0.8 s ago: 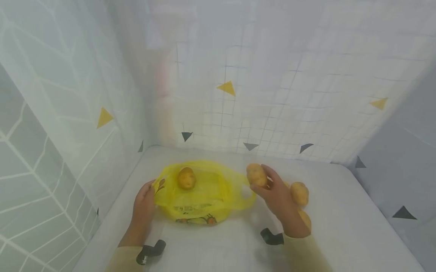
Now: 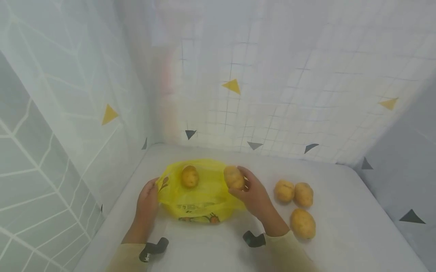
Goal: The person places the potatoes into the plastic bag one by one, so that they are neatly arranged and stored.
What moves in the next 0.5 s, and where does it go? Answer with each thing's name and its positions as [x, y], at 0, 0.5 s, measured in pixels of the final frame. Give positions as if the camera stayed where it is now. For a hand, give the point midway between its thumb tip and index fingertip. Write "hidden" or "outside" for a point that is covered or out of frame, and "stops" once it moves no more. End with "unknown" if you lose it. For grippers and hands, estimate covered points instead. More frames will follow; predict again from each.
yellow potato: [234, 178] [215, 183]
right hand: [238, 178] [219, 182]

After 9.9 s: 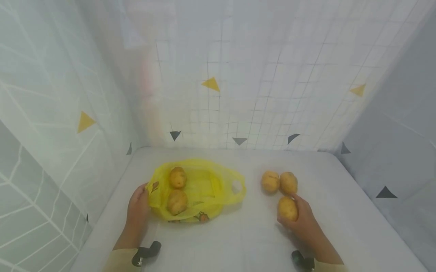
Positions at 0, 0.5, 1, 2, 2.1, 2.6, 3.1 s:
large yellow potato: [287, 209] [288, 209] [288, 209] [288, 206] [288, 205] [285, 202] [277, 199]
right hand: [289, 205] [288, 206] [288, 206] [290, 201] [289, 200] [286, 197] [278, 193]

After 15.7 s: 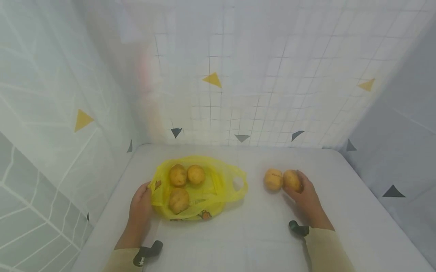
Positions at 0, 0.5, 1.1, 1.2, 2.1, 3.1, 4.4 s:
yellow potato: [292, 181] [292, 180] [294, 181] [293, 181] [295, 180] [297, 177] [275, 167]
right hand: [295, 178] [294, 178] [296, 178] [297, 178] [299, 178] [302, 174] [280, 166]

